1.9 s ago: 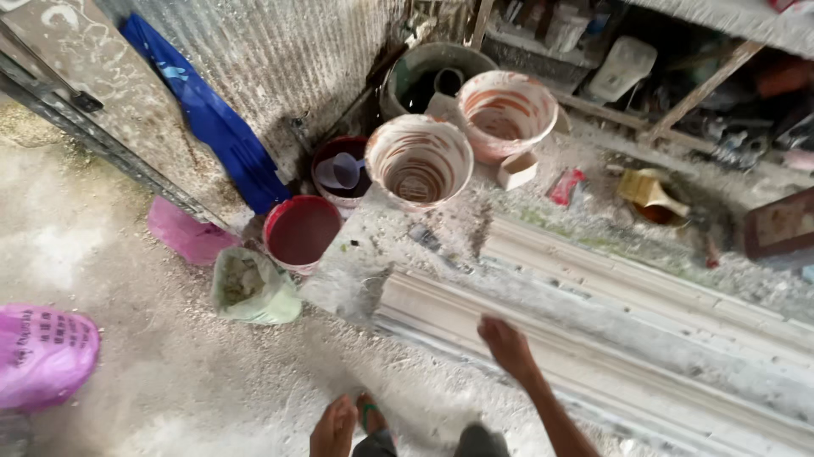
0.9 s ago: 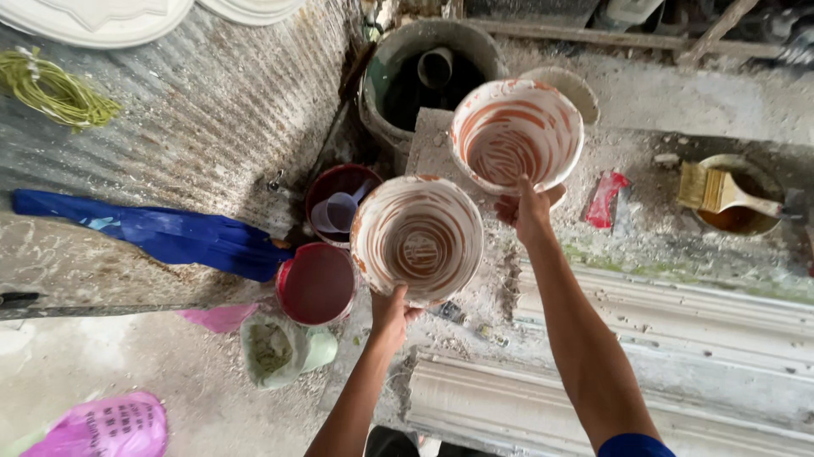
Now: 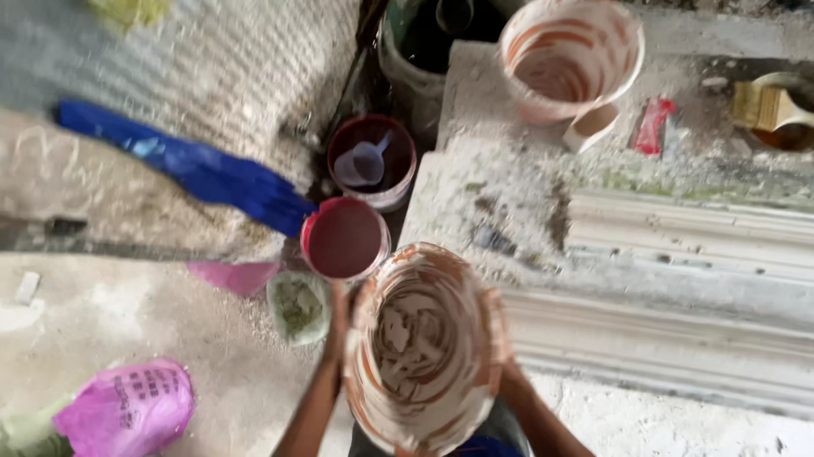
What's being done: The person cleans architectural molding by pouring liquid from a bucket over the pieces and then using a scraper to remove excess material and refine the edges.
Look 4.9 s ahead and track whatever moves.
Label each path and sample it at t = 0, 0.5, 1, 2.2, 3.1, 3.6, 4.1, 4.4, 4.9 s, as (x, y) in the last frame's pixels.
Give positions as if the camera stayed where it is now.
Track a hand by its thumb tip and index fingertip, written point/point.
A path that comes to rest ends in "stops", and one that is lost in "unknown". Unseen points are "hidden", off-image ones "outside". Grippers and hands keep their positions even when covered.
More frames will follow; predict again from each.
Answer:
orange plaster-crusted bucket: (422, 348) outside outside outside (246, 422) (226, 342) (304, 354) (394, 328) (413, 312)
left hand: (335, 296)/(370, 283) (191, 435)/(221, 402) outside outside (234, 391)/(250, 410) (238, 360)/(229, 352) (315, 456)/(325, 440) (345, 406)/(321, 362) (401, 370)/(400, 358)
right hand: (462, 323)/(441, 289) (463, 425)/(430, 421) outside outside (308, 397)/(304, 429) (208, 405)/(238, 357) (349, 412)/(351, 410) (410, 387)/(413, 388) (529, 262)/(534, 247)

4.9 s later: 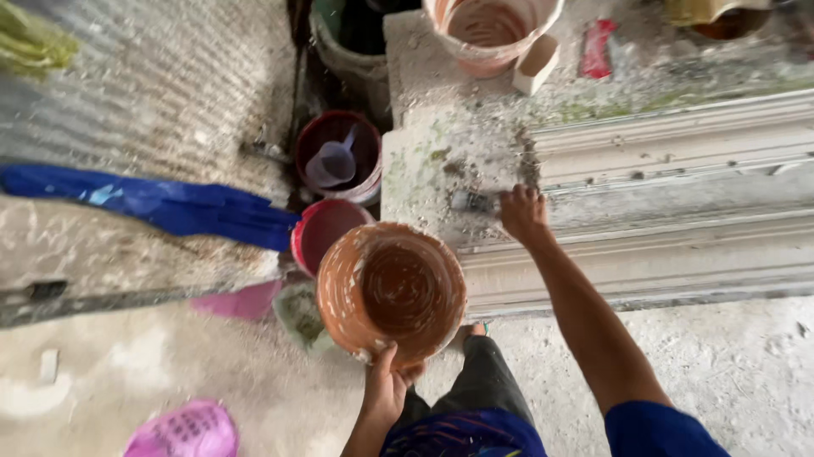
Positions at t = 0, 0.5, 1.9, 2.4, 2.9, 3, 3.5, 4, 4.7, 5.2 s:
orange plaster-crusted bucket: (390, 293) (383, 284) (393, 304) (400, 303) (411, 304) (412, 309) (409, 320) (405, 315) (419, 300) (421, 321)
metal scraper: (481, 203) (480, 297) (462, 307) (457, 314) (393, 332) (447, 287) (444, 280) (394, 314) (420, 296) (422, 298)
left hand: (396, 352)/(395, 341) (346, 325)/(334, 282) (370, 358)/(364, 309) (379, 362)/(355, 315) (381, 358)/(363, 302) (384, 363)/(365, 304) (381, 370)/(356, 309) (375, 364)/(353, 327) (366, 344)/(358, 325) (364, 368)/(358, 318)
right hand: (499, 220)/(501, 204) (487, 339)/(497, 336) (447, 351)/(449, 341) (444, 350)/(444, 344) (407, 355)/(415, 351) (449, 319)/(442, 300) (435, 303)/(435, 281) (388, 337)/(393, 334) (418, 324)/(427, 323) (413, 314)/(424, 313)

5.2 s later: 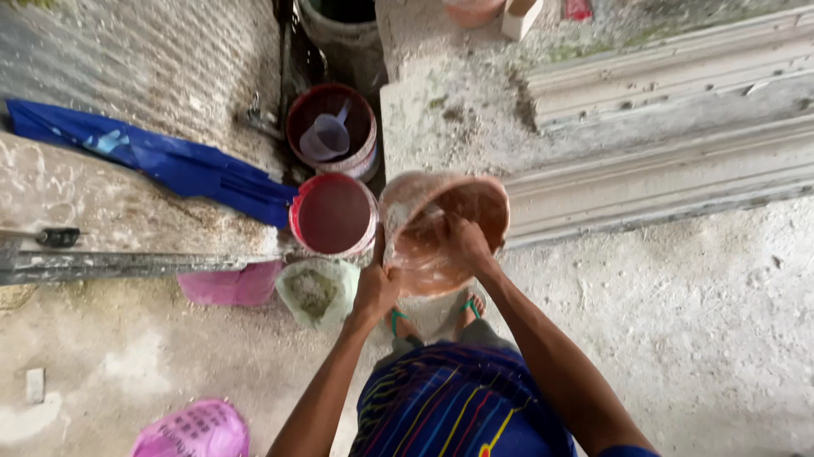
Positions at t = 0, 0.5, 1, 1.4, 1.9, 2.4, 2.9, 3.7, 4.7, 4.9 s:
orange plaster-crusted bucket: (443, 232) (443, 228) (423, 231) (422, 225) (427, 219) (424, 219) (421, 220) (421, 215) (428, 216) (425, 225)
metal scraper: (436, 226) (416, 263) (443, 243) (457, 209) (420, 239) (424, 274) (418, 276) (472, 250) (453, 250) (430, 262)
left hand: (394, 282)/(381, 240) (411, 280)/(380, 253) (408, 275)/(368, 255) (396, 270)/(367, 255) (402, 271)/(374, 252) (394, 262)/(393, 263) (393, 273)/(400, 276) (387, 264)/(394, 264) (406, 268)/(379, 232) (391, 280)/(381, 238)
right hand: (431, 239)/(440, 242) (426, 275)/(429, 268) (442, 271)/(452, 260) (459, 250)/(453, 231) (424, 249)/(431, 242) (440, 307)/(447, 302) (430, 299)/(441, 300) (470, 296)/(483, 294) (460, 281)/(461, 277) (450, 285)/(446, 280)

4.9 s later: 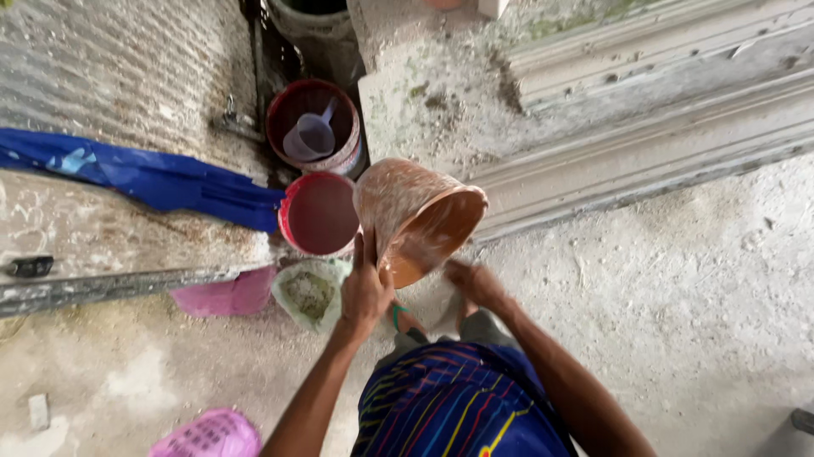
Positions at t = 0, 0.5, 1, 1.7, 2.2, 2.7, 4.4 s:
orange plaster-crusted bucket: (417, 218) (418, 219) (422, 220) (424, 217) (423, 214) (420, 227) (407, 234)
metal scraper: (426, 255) (465, 211) (465, 238) (470, 214) (445, 244) (416, 278) (438, 228)
left hand: (387, 277)/(373, 235) (411, 253)/(414, 203) (430, 265)/(395, 220) (403, 256)/(409, 206) (410, 247)/(412, 197) (396, 280)/(394, 232) (389, 268)/(384, 221)
right hand: (448, 276)/(444, 271) (469, 252)/(475, 254) (465, 262)/(470, 255) (474, 253)/(479, 246) (453, 273)/(461, 271) (436, 290)/(440, 280) (455, 251)/(459, 232)

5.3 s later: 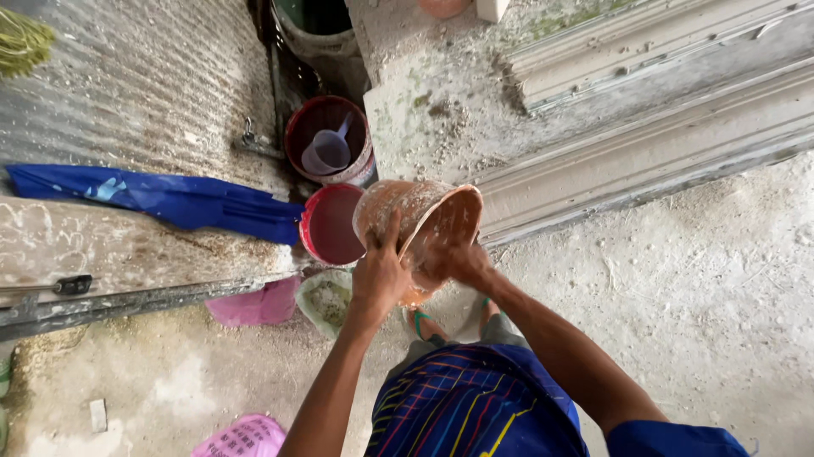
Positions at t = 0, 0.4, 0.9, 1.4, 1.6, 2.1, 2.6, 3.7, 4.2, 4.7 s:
orange plaster-crusted bucket: (417, 236) (419, 235) (419, 228) (418, 233) (421, 218) (426, 228) stops
metal scraper: (429, 254) (454, 222) (451, 255) (443, 265) (441, 255) (434, 269) (469, 230) (478, 206) (487, 231) (464, 172)
left hand: (405, 267)/(399, 216) (404, 265)/(396, 218) (414, 279)/(387, 233) (402, 290)/(375, 245) (408, 266)/(378, 221) (398, 269)/(383, 223) (409, 258)/(397, 209) (421, 283)/(392, 239) (421, 231)/(418, 191) (401, 237)/(398, 194)
right hand: (438, 263)/(423, 242) (461, 260)/(462, 250) (464, 284)/(464, 269) (464, 284)/(461, 274) (457, 282)/(476, 274) (449, 292)/(455, 276) (474, 267)/(482, 246) (495, 237)/(505, 229) (494, 252)/(497, 239) (448, 222)/(465, 229)

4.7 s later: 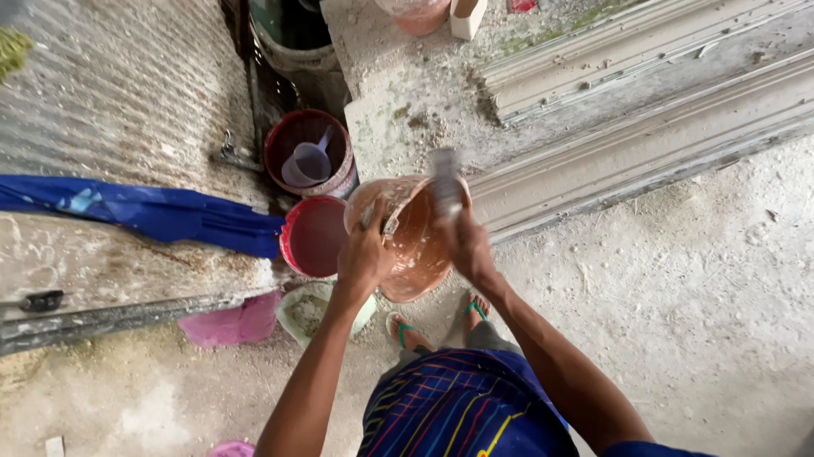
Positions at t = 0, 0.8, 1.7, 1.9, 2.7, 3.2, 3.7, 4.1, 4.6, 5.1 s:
orange plaster-crusted bucket: (407, 236) (380, 229) (181, 356) (185, 358) (371, 242) (425, 238) (413, 241) (401, 239) (407, 226) (354, 154)
metal scraper: (445, 185) (417, 168) (285, 287) (325, 232) (383, 242) (402, 227) (382, 240) (442, 183) (388, 199) (551, 222)
left hand: (387, 248)/(382, 207) (356, 274)/(353, 280) (199, 433)/(151, 435) (197, 430)/(157, 433) (340, 297)/(322, 277) (375, 272)/(377, 279) (366, 274)/(369, 278) (359, 274)/(362, 282) (359, 262)/(362, 270) (344, 204)/(361, 185)
right hand: (431, 234)/(447, 240) (411, 203)/(423, 223) (316, 307)/(318, 306) (308, 291)/(308, 294) (416, 268)/(410, 249) (409, 272)/(415, 251) (399, 278)/(400, 258) (433, 229)/(440, 223) (416, 230)/(428, 230) (525, 251)/(526, 262)

